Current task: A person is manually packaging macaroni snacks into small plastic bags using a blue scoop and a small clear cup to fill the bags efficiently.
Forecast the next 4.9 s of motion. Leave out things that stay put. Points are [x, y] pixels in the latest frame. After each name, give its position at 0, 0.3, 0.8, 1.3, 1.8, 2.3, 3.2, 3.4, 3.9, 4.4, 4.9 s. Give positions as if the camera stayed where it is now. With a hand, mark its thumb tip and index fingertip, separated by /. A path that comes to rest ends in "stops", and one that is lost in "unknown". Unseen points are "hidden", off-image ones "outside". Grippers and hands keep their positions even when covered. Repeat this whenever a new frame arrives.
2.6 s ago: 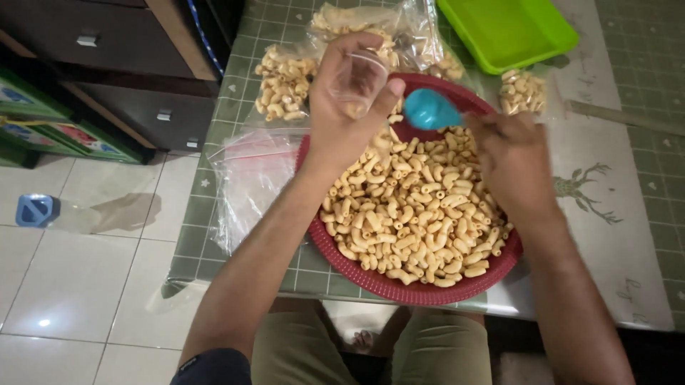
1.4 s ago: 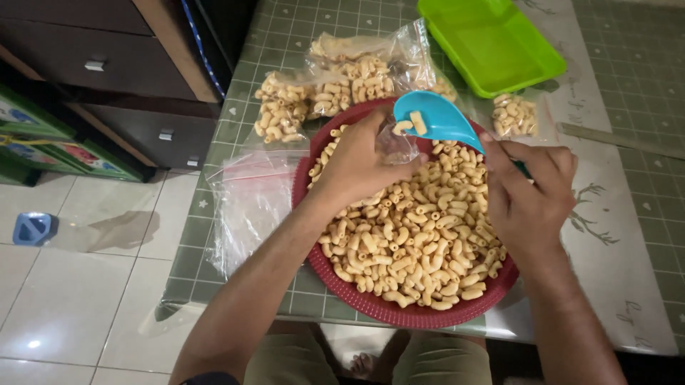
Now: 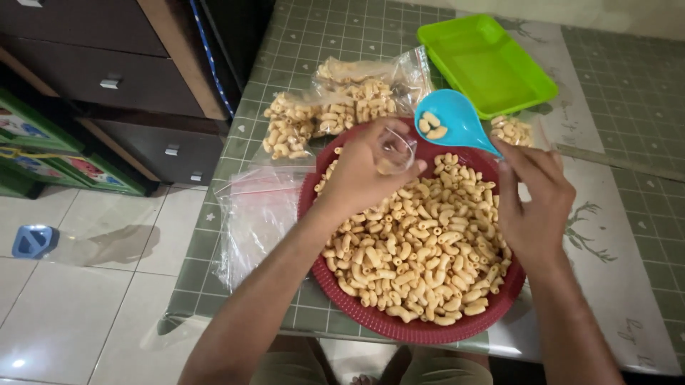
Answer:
blue plastic scoop: [456, 122] [440, 132] [435, 148] [428, 166] [431, 158] [435, 157] [439, 162] [436, 165] [433, 164] [429, 172] [461, 135]
small clear plastic bag: [393, 153] [397, 156] [375, 136] [378, 140] [377, 139] [377, 138] [379, 139] [380, 140] [383, 142] [384, 143] [389, 147]
left hand: [423, 169]/[410, 134] [429, 170]/[407, 155] [404, 144]/[394, 120] [408, 146]/[394, 121] [410, 150]/[398, 123] [408, 147]/[396, 121] [408, 148]/[396, 124] [409, 149]/[397, 123] [411, 155]/[397, 124] [412, 160]/[396, 127] [415, 162]/[405, 128]
right hand: [503, 161]/[495, 139] [503, 172]/[485, 154] [470, 182]/[461, 152] [475, 179]/[457, 167] [476, 182]/[462, 171] [481, 174]/[464, 164] [486, 175]/[467, 164] [482, 178]/[464, 167] [481, 173]/[464, 164] [467, 178]/[453, 171] [518, 157]/[499, 145]

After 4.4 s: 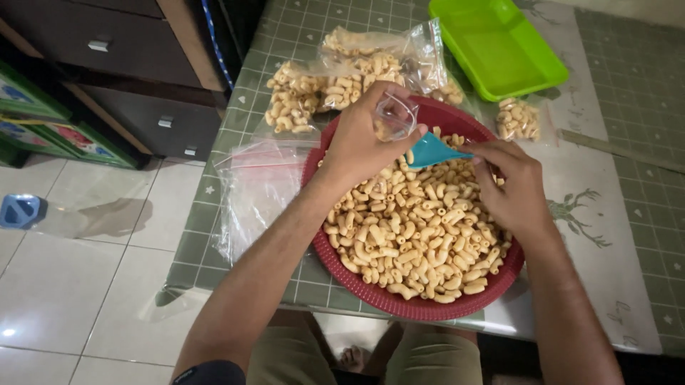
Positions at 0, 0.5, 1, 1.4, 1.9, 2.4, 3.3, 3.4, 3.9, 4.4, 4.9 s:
blue plastic scoop: [436, 151] [472, 112] [481, 97] [435, 138] [422, 154] [455, 123] [461, 123] [444, 129] [420, 155] [453, 120] [491, 95]
small clear plastic bag: [393, 118] [398, 122] [411, 136] [387, 107] [392, 109] [392, 115] [394, 115] [389, 109] [389, 108] [393, 113] [413, 133]
left hand: [421, 137]/[407, 101] [424, 138]/[415, 102] [433, 161]/[427, 117] [417, 115]/[404, 78] [423, 122]/[407, 82] [423, 128]/[408, 90] [420, 127]/[414, 99] [416, 118]/[403, 87] [416, 118]/[404, 88] [413, 131]/[408, 100] [431, 154]/[424, 120]
right hand: [474, 158]/[461, 150] [529, 137]/[510, 124] [551, 153]/[521, 131] [478, 161]/[459, 144] [463, 169]/[445, 153] [507, 143]/[492, 129] [489, 148]/[487, 130] [476, 159]/[469, 140] [466, 167]/[450, 151] [507, 142]/[492, 128] [560, 149]/[530, 129]

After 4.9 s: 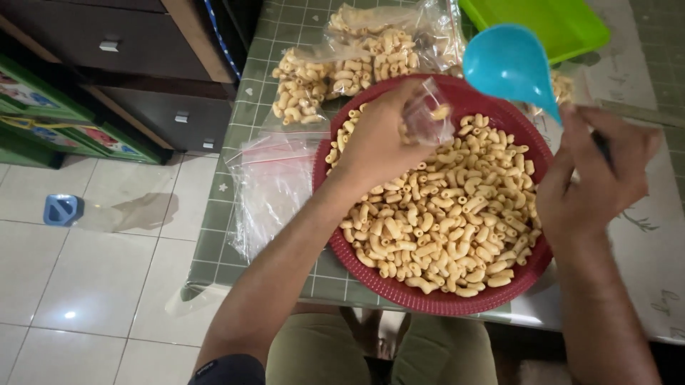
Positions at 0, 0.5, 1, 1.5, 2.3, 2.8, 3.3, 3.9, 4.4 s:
blue plastic scoop: [514, 71] [431, 144] [485, 91] [495, 85] [442, 135] [457, 120] [488, 88] [478, 94] [488, 82]
small clear plastic bag: [426, 118] [391, 86] [409, 102] [427, 120] [379, 81] [394, 85] [424, 118] [422, 122] [408, 100]
left hand: [446, 140]/[438, 103] [426, 92]/[411, 64] [435, 122]/[427, 90] [449, 147]/[437, 113] [418, 86]/[411, 58] [428, 94]/[417, 70] [445, 147]/[434, 98] [450, 142]/[435, 110] [434, 114]/[435, 84]
right hand: [596, 128]/[560, 108] [485, 157]/[461, 141] [555, 120]/[536, 101] [565, 140]/[539, 128] [493, 158]/[479, 145] [528, 128]/[501, 126] [550, 130]/[536, 127] [523, 132]/[541, 136] [528, 120]/[526, 112]

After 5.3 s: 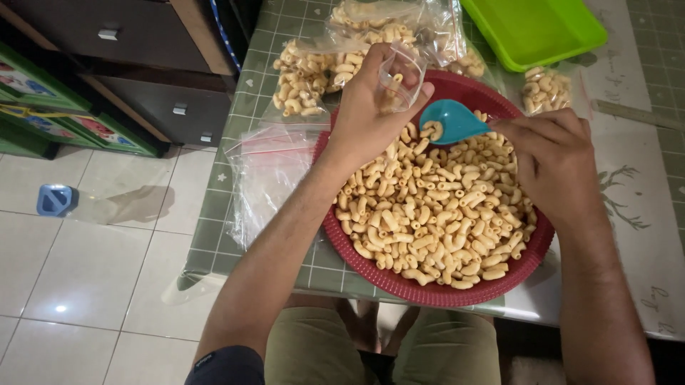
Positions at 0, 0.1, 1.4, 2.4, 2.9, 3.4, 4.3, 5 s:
blue plastic scoop: [456, 123] [458, 117] [436, 138] [489, 75] [439, 142] [483, 87] [429, 131] [486, 74]
small clear plastic bag: [398, 81] [399, 82] [392, 79] [418, 104] [404, 90] [409, 96] [385, 74] [414, 100]
left hand: [430, 91]/[413, 60] [431, 92]/[413, 63] [425, 82]/[409, 58] [447, 122]/[436, 100] [436, 100]/[421, 79] [440, 110]/[420, 93] [419, 76]/[405, 49] [442, 119]/[428, 90]
right hand: [520, 137]/[494, 126] [524, 134]/[497, 124] [487, 156]/[473, 141] [553, 115]/[525, 109] [494, 151]/[477, 139] [549, 113]/[533, 104] [481, 158]/[460, 142] [554, 122]/[537, 105]

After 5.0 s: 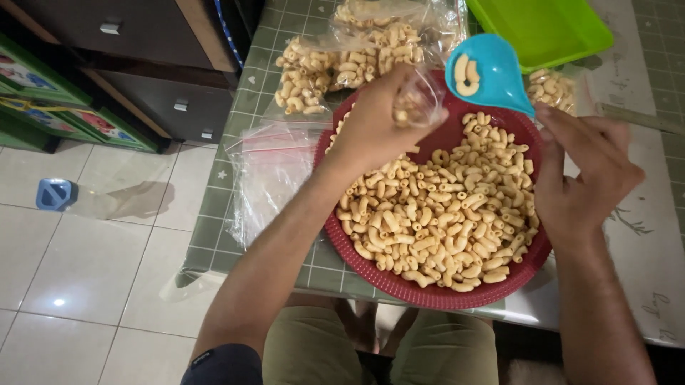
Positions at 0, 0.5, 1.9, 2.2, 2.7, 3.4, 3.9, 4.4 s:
blue plastic scoop: [491, 76] [488, 76] [493, 77] [474, 103] [434, 142] [490, 73] [480, 78] [511, 69]
small clear plastic bag: [417, 101] [417, 97] [423, 107] [399, 78] [400, 81] [418, 104] [421, 111] [422, 97]
left hand: [445, 120]/[432, 90] [450, 114]/[440, 81] [451, 127]/[434, 86] [437, 89]/[417, 52] [434, 88]/[413, 60] [448, 129]/[435, 87] [433, 146]/[433, 90] [448, 119]/[442, 80]
right hand: [559, 126]/[542, 108] [542, 122]/[527, 116] [549, 123]/[539, 120] [526, 134]/[509, 118] [490, 159]/[473, 142] [564, 123]/[546, 110] [552, 129]/[528, 123] [571, 127]/[562, 125]

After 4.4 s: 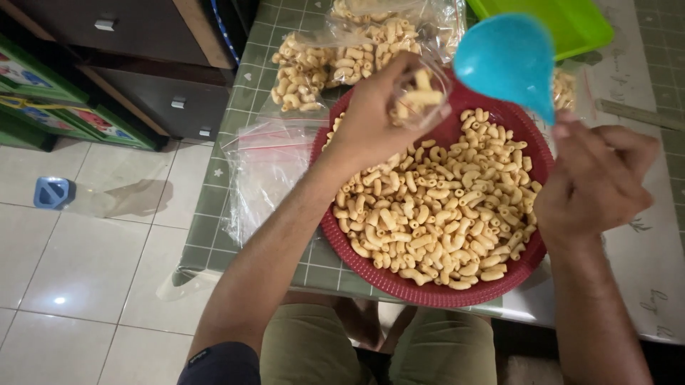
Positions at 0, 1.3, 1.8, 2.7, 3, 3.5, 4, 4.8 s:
blue plastic scoop: [508, 65] [485, 70] [501, 62] [438, 136] [477, 91] [482, 76] [477, 95] [499, 70]
small clear plastic bag: [418, 94] [419, 104] [413, 93] [399, 79] [406, 92] [424, 113] [400, 79] [416, 96]
left hand: [445, 116]/[439, 76] [446, 121]/[436, 84] [447, 108]/[436, 83] [429, 86]/[415, 72] [438, 105]/[422, 87] [454, 124]/[446, 86] [428, 78]/[427, 60] [439, 105]/[439, 95]
right hand: [569, 124]/[560, 122] [559, 122]/[534, 114] [564, 114]/[545, 112] [503, 143]/[484, 131] [546, 116]/[530, 104] [565, 129]/[532, 122] [540, 123]/[526, 106] [567, 112]/[540, 103]

